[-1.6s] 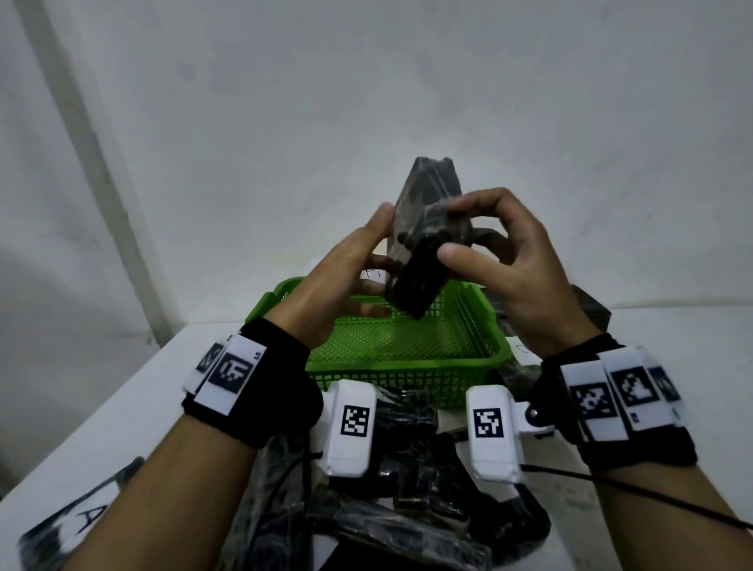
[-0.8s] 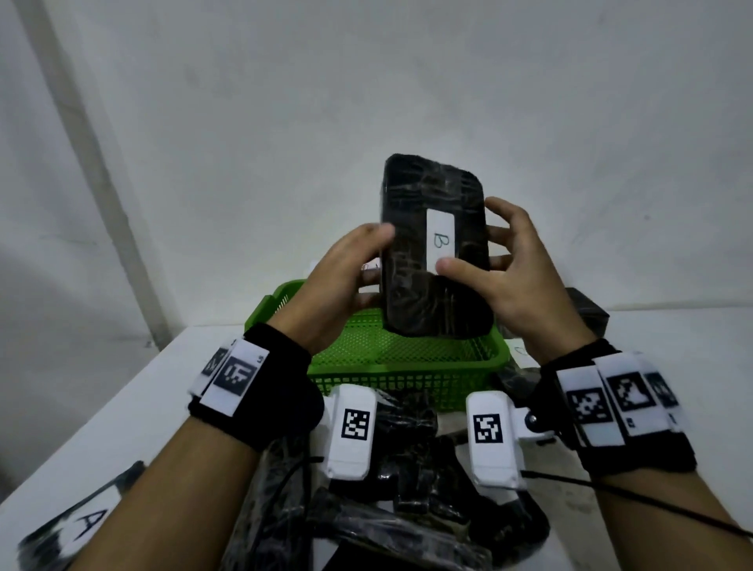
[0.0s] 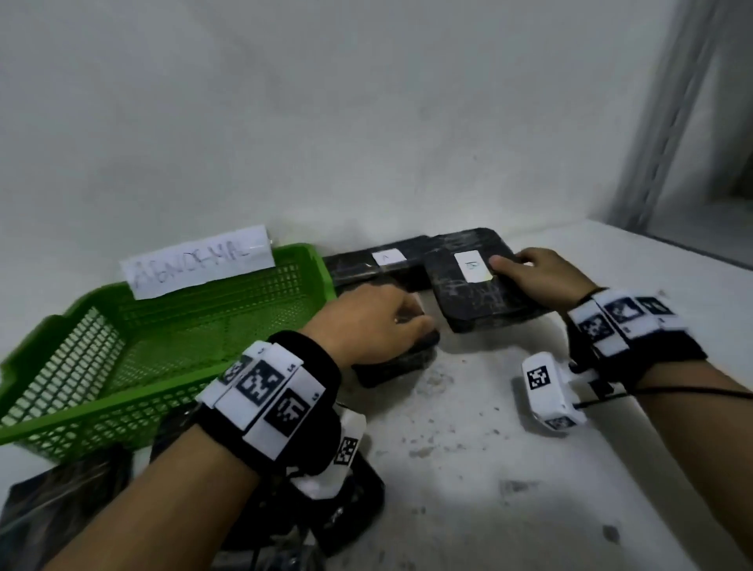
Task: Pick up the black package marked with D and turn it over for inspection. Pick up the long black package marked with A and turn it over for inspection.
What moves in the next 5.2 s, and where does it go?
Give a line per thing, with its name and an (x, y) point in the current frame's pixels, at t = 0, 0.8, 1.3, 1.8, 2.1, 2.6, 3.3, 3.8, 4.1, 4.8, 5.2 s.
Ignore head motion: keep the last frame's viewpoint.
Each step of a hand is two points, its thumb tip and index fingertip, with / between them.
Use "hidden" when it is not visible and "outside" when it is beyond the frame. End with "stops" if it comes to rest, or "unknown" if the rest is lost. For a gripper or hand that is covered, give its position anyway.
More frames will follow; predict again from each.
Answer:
flat black package with green-lettered B/D label: (480, 279) (440, 320) stops
long black package with red A label: (65, 500) (65, 500) (65, 500) (65, 500) outside (78, 353) (154, 236) (163, 247) (179, 247) (191, 263) (193, 261)
left hand: (432, 319)/(425, 320) (409, 285)/(404, 298) (144, 348)/(158, 369) (54, 543)/(8, 519) outside outside (39, 243)/outside (63, 282)/(21, 257) (94, 284)/(35, 252) (26, 251)/(61, 258) (61, 276)/(35, 283)
right hand: (487, 259)/(500, 275) (436, 270)/(452, 236) (157, 290)/(179, 292) outside/(39, 468) outside outside/(16, 341) (184, 252)/(205, 177) (167, 264)/(210, 212) (179, 251)/(223, 216) (180, 203)/(200, 219) (203, 229)/(230, 227)

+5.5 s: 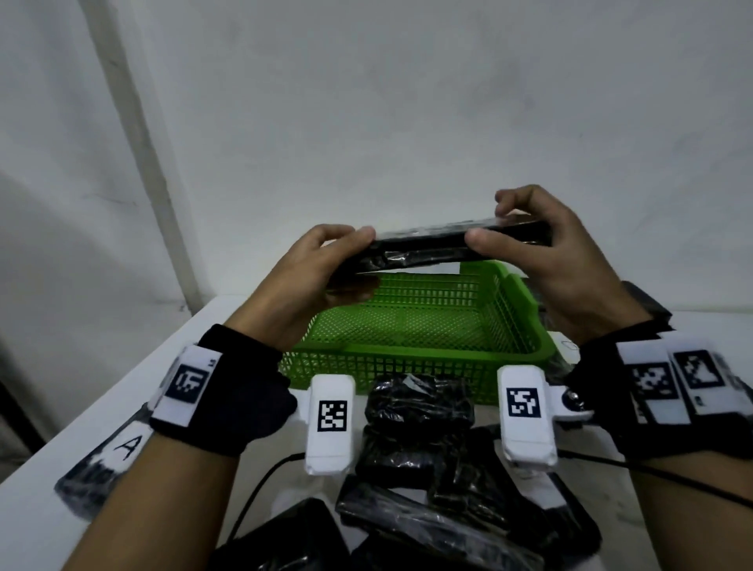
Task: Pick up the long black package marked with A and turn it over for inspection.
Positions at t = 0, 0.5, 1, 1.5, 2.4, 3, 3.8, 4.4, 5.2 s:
long black package with red A label: (441, 247) (432, 243) (438, 240) (447, 242) (450, 236) (426, 241) (462, 228) (437, 215) (408, 245)
left hand: (369, 225)/(366, 232) (398, 259)/(351, 220) (377, 215)/(357, 217) (408, 245)/(363, 232) (400, 251)/(387, 231) (401, 211)/(428, 201) (435, 315)/(443, 239) (411, 293)/(416, 207) (398, 226)/(404, 221)
right hand: (464, 237)/(493, 217) (464, 253)/(498, 192) (470, 247)/(515, 180) (482, 225)/(505, 201) (481, 251)/(523, 192) (421, 280)/(439, 180) (443, 248)/(471, 202) (496, 178)/(447, 181) (411, 252)/(410, 196)

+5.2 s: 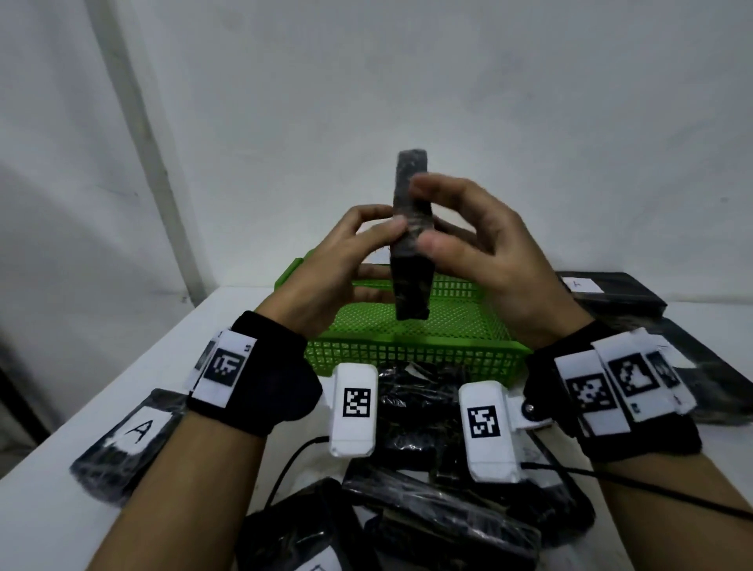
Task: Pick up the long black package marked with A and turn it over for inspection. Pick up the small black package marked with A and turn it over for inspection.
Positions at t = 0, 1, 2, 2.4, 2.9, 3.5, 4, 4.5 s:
long black package with red A label: (412, 234) (454, 209) (411, 209) (368, 230) (352, 280) (356, 290) (373, 295) (390, 300)
small black box package with black A label: (132, 445) (132, 445) (132, 445) (132, 445) (132, 445) (132, 445) (128, 450) (161, 315)
left hand: (402, 217)/(407, 212) (412, 271)/(425, 208) (419, 252)/(396, 206) (323, 229)/(317, 262) (324, 268)/(317, 266) (303, 244)/(304, 250) (175, 401)/(151, 393) (197, 284)/(176, 293)
right hand: (415, 241)/(414, 187) (490, 184)/(443, 190) (408, 272)/(425, 207) (414, 286)/(382, 223) (387, 308)/(364, 279) (356, 290)/(347, 261) (188, 378)/(203, 365) (210, 317)/(237, 288)

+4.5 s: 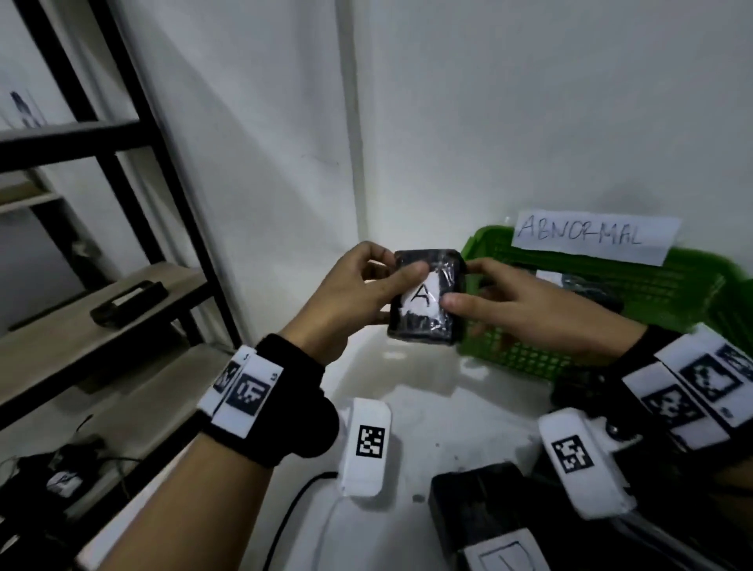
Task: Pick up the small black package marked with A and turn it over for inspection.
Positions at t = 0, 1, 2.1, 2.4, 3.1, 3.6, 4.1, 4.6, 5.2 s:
small black box package with black A label: (426, 295) (727, 254) outside (720, 245) outside (732, 264) outside (744, 242) (738, 246)
left hand: (422, 263)/(400, 267) (669, 263)/(656, 222) (690, 254)/(686, 213) (666, 248)/(635, 218) (673, 258)/(682, 234) (649, 241)/(661, 210) (690, 252)/(686, 177) (711, 260)/(684, 208) (682, 247)/(663, 211)
right hand: (445, 299)/(444, 268) (692, 251)/(706, 215) (733, 250)/(722, 233) (740, 236)/(714, 220) (724, 254)/(723, 225) (708, 263)/(702, 228) outside/(737, 242) (707, 243)/(708, 227) (717, 254)/(702, 221)

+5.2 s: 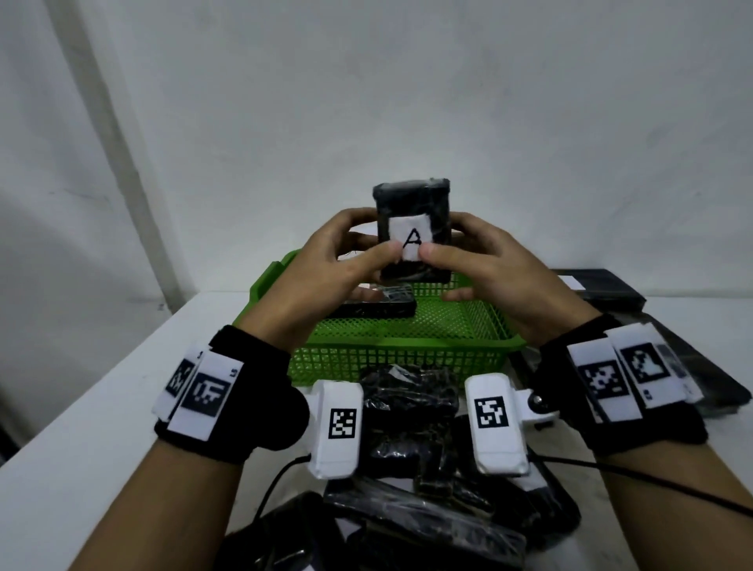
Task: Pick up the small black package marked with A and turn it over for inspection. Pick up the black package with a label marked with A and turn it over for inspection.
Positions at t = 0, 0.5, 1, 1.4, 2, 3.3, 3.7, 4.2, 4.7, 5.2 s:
small black box package with black A label: (413, 231) (442, 238) (436, 255) (451, 246) (444, 242) (415, 270) (434, 208) (431, 283) (434, 286) (441, 286)
left hand: (398, 239)/(390, 212) (399, 266)/(419, 212) (415, 270)/(395, 204) (429, 268)/(405, 187) (406, 273)/(408, 217) (394, 246)/(406, 240) (426, 167)/(414, 164) (393, 271)/(388, 275) (391, 266)/(381, 280) (390, 216)/(392, 241)
right hand: (421, 242)/(417, 218) (448, 215)/(443, 222) (451, 203)/(428, 215) (441, 246)/(445, 218) (449, 212)/(436, 227) (423, 277)/(419, 188) (422, 229)/(419, 188) (429, 271)/(430, 261) (435, 270)/(433, 258) (392, 204)/(409, 208)

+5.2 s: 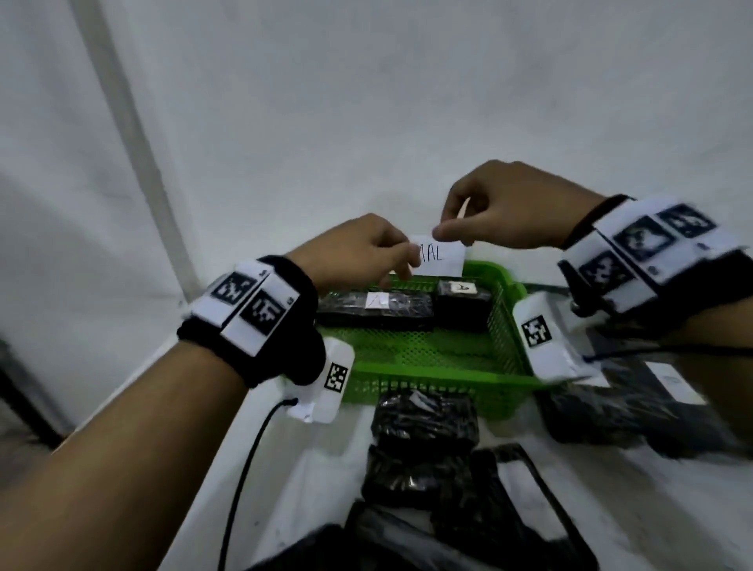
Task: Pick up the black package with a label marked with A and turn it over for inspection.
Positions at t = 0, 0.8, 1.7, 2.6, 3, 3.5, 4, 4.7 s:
rounded black package with barcode label marked A: (425, 420) (419, 422) (404, 288) (428, 287) (425, 288) (448, 288) (434, 294) (442, 287)
left hand: (420, 245)/(420, 269) (404, 420)/(394, 413) (386, 280)/(382, 269) (416, 299)/(413, 242) (417, 264)/(417, 247) (444, 311)/(440, 258) (416, 274)/(425, 274) (428, 293)/(423, 251)
right hand: (424, 235)/(441, 237) (450, 460)/(440, 408) (440, 313)/(440, 277) (427, 306)/(430, 277) (422, 309)/(431, 265) (459, 285)/(427, 283) (422, 336)/(450, 234) (441, 278)/(453, 239)

